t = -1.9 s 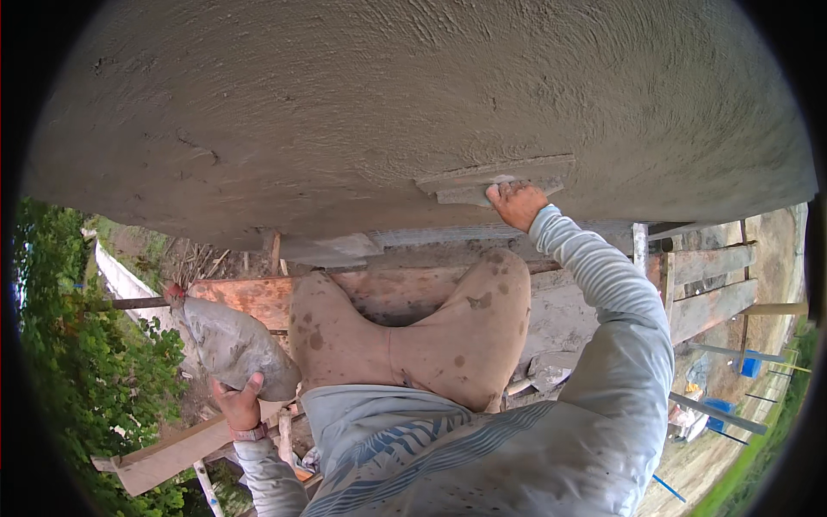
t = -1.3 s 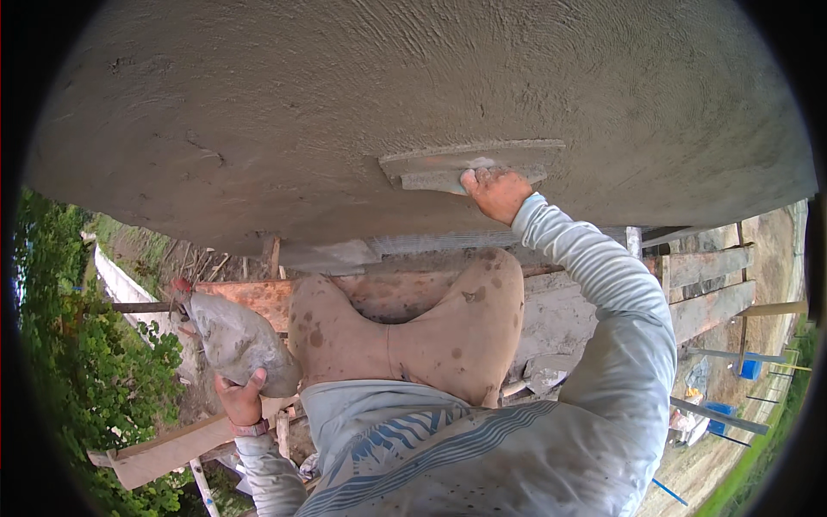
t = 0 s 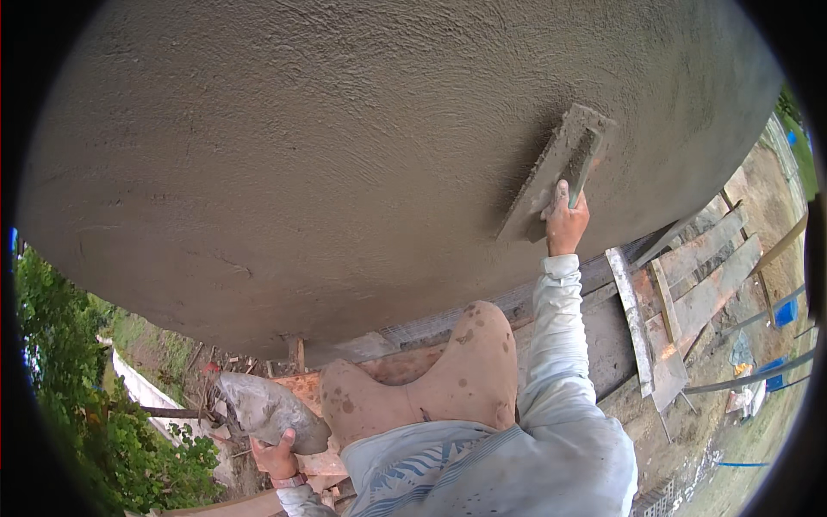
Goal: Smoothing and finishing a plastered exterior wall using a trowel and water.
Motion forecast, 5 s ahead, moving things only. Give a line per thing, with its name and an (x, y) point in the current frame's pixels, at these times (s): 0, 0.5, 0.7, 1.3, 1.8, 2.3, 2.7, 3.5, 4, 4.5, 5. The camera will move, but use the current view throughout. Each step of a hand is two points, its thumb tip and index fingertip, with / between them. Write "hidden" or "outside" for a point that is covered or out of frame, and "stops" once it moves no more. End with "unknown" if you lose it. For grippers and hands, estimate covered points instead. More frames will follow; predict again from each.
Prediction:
rectangular plastering float: (558, 172) (368, 116) (261, 183) (276, 218) (178, 151) (325, 228) (208, 199) (253, 194) (259, 192) (271, 212) (159, 112)
plastic bottle with red cap: (269, 410) (267, 419) (272, 420) (229, 339) (277, 384) (308, 440) (308, 431) (307, 431) (297, 425) (298, 430) (292, 422)
left hand: (288, 432)/(260, 417) (288, 440)/(264, 424) (291, 439)/(269, 425) (231, 349)/(217, 328) (288, 397)/(270, 387) (328, 458)/(307, 449) (328, 448)/(308, 439) (329, 446)/(309, 440) (321, 441)/(300, 434) (323, 444)/(300, 438) (315, 438)/(292, 431)
right hand: (563, 181)/(558, 187) (364, 140)/(388, 130) (274, 214)/(283, 198) (305, 238)/(310, 216) (190, 174)/(199, 153) (340, 247)/(331, 235) (222, 217)/(226, 207) (269, 213)/(269, 203) (277, 210)/(272, 200) (282, 233)/(281, 224) (167, 126)/(169, 114)

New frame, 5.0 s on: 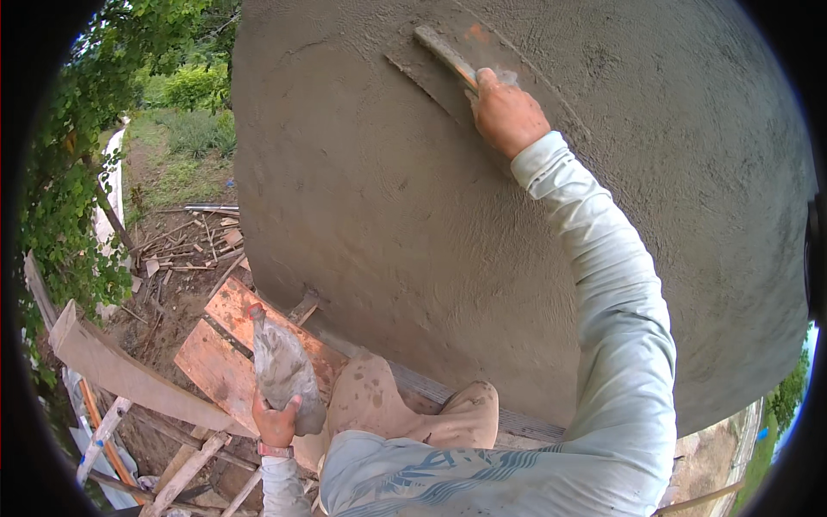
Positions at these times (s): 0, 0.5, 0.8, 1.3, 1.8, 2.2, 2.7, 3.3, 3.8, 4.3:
rectangular plastering float: (488, 80) (526, 67) (473, 141) (474, 163) (546, 85) (569, 89) (647, 115) (514, 89) (628, 74) (683, 48)
plastic bottle with red cap: (286, 370) (272, 374) (273, 373) (276, 370) (267, 364) (264, 364) (265, 364) (275, 357) (213, 379) outside
right hand: (483, 96)/(490, 90) (530, 83)/(530, 80) (472, 161)/(473, 157) (470, 183)/(473, 180) (547, 102)/(555, 95) (567, 114)/(575, 108) (644, 128)/(655, 128) (516, 104)/(517, 97) (634, 87)/(646, 81) (678, 33)/(690, 39)

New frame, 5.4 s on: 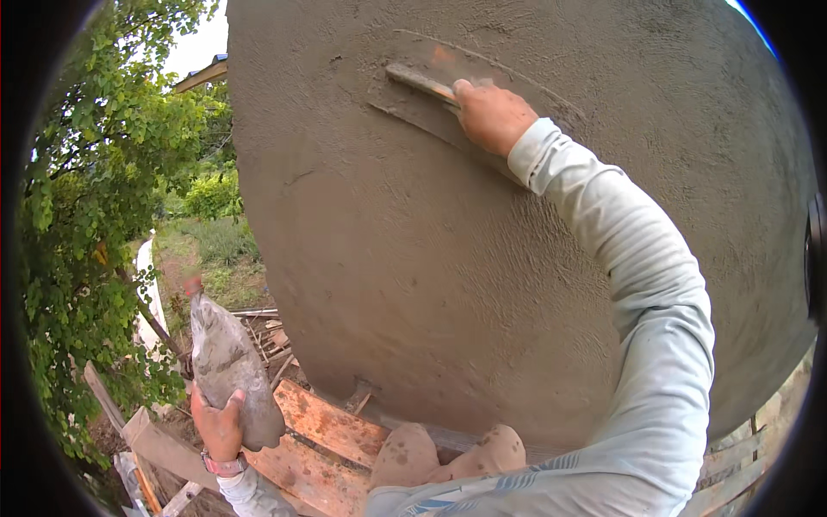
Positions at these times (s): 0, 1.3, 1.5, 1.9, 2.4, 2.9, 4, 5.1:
rectangular plastering float: (472, 98) (493, 97) (537, 212) (522, 154) (582, 158) (462, 41) (374, 73) (425, 129)
plastic bottle with red cap: (231, 368) (236, 385) (239, 390) (245, 389) (241, 389) (264, 366) (266, 447) (274, 450)
left hand: (234, 397)/(210, 371) (245, 415)/(217, 392) (244, 417)/(217, 397) (246, 415)/(217, 396) (245, 413)/(217, 390) (269, 399)/(241, 374) (279, 470)/(253, 453) (288, 476)/(256, 459)
right hand: (467, 103)/(472, 94) (502, 107)/(509, 102) (543, 229)/(547, 222) (531, 183)/(536, 169) (594, 188)/(602, 173) (445, 43)/(462, 43) (379, 66)/(381, 64) (420, 131)/(421, 128)

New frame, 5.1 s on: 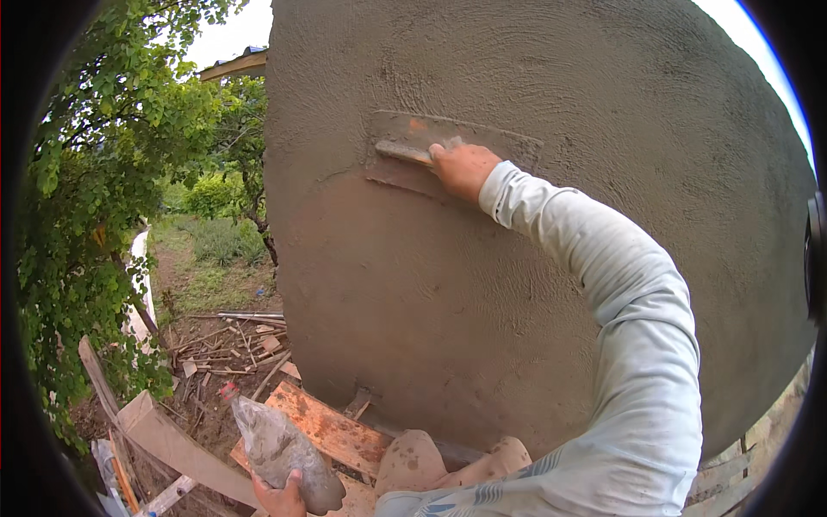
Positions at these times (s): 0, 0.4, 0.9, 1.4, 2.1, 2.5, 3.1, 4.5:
rectangular plastering float: (450, 158) (591, 69) (612, 164) (606, 215) (375, 202) (439, 350) (444, 335) (436, 320)
plastic bottle with red cap: (284, 451) (269, 448) (275, 440) (274, 418) (288, 459) (270, 335) (200, 180) (265, 246)
left hand: (299, 476)/(264, 460) (284, 474)/(246, 458) (288, 467)/(253, 446) (276, 456)/(250, 435) (294, 474)/(272, 457) (254, 353)/(254, 332) (218, 169)/(216, 162) (259, 249)/(252, 221)
right hand: (446, 159)/(446, 157) (603, 67)/(612, 63) (620, 180)/(629, 174) (615, 242)/(621, 233) (363, 213)/(366, 213) (431, 364)/(434, 357) (438, 340)/(449, 326) (435, 336)/(426, 324)

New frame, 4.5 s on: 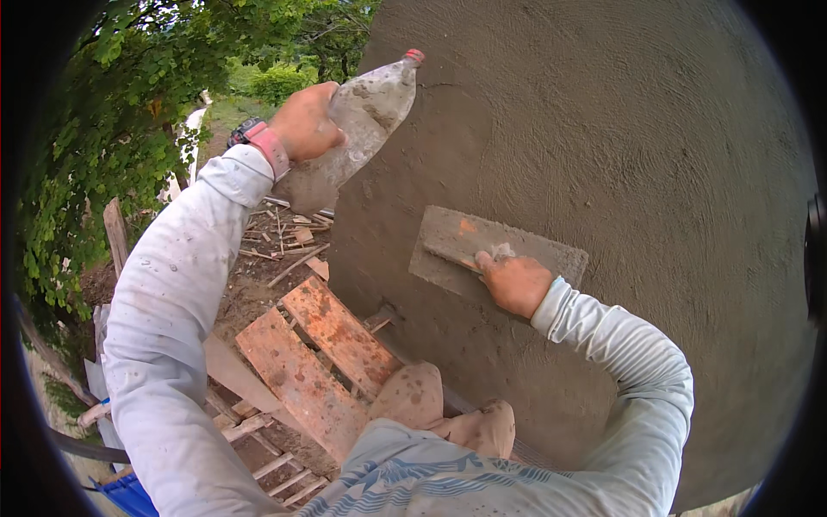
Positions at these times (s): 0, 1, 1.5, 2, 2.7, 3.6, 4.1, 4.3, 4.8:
rectangular plastering float: (498, 261) (518, 90) (475, 58) (491, 56) (477, 113) (490, 44) (450, 74) (488, 227) (514, 151)
plastic bottle with red cap: (349, 132) (222, 154) (224, 161) (234, 169) (244, 166) (241, 168) (234, 167) (242, 164) (235, 170)
left hand: (342, 134)/(342, 103) (214, 173)/(197, 139) (216, 181)/(195, 151) (226, 192)/(209, 159) (231, 191)/(217, 156) (237, 196)/(226, 161) (227, 193)/(219, 157) (232, 188)/(228, 154) (223, 185)/(218, 156)
right hand: (492, 277)/(486, 261) (521, 105)/(508, 79) (468, 68)/(462, 45) (495, 69)/(483, 29) (484, 135)/(454, 106) (492, 53)/(464, 29) (439, 86)/(414, 63) (483, 245)/(455, 229) (508, 172)/(484, 137)

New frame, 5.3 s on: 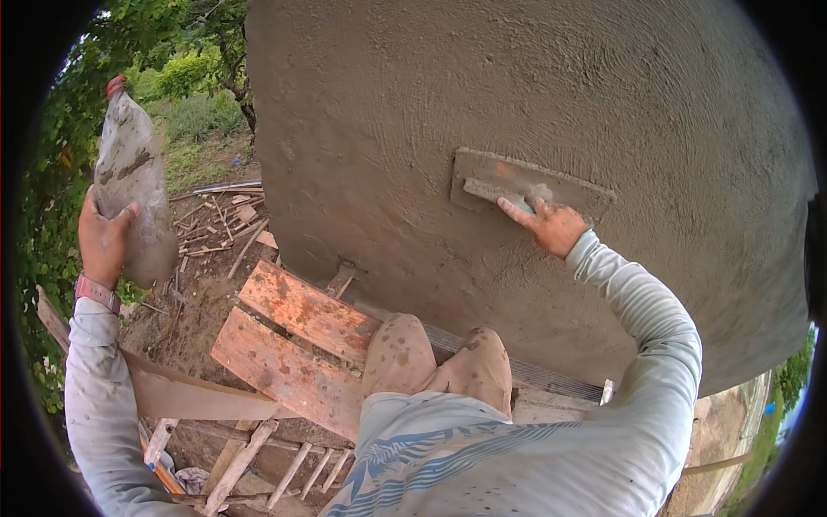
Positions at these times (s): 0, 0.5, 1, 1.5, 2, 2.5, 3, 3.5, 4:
rectangular plastering float: (531, 193) (484, 194) (553, 26) (434, 248) (420, 256) (361, 243) (305, 263) (343, 204) (322, 89)
plastic bottle with red cap: (133, 186) (136, 189) (140, 182) (144, 186) (171, 205) (169, 276) (180, 64) (162, 196) (158, 179)
left hand: (127, 207)/(114, 180) (128, 206)/(116, 181) (135, 202)/(121, 174) (140, 198)/(127, 177) (166, 232)/(156, 188) (167, 277)/(165, 248) (183, 52)/(191, 36) (153, 200)/(154, 171) (154, 203)/(133, 176)
right hand: (540, 220)/(503, 202) (479, 216)/(447, 204) (547, 29)/outside (443, 261)/(407, 249) (423, 264)/(427, 255) (356, 252)/(355, 250) (297, 276)/(297, 270) (349, 227)/(337, 209) (296, 113)/(295, 107)

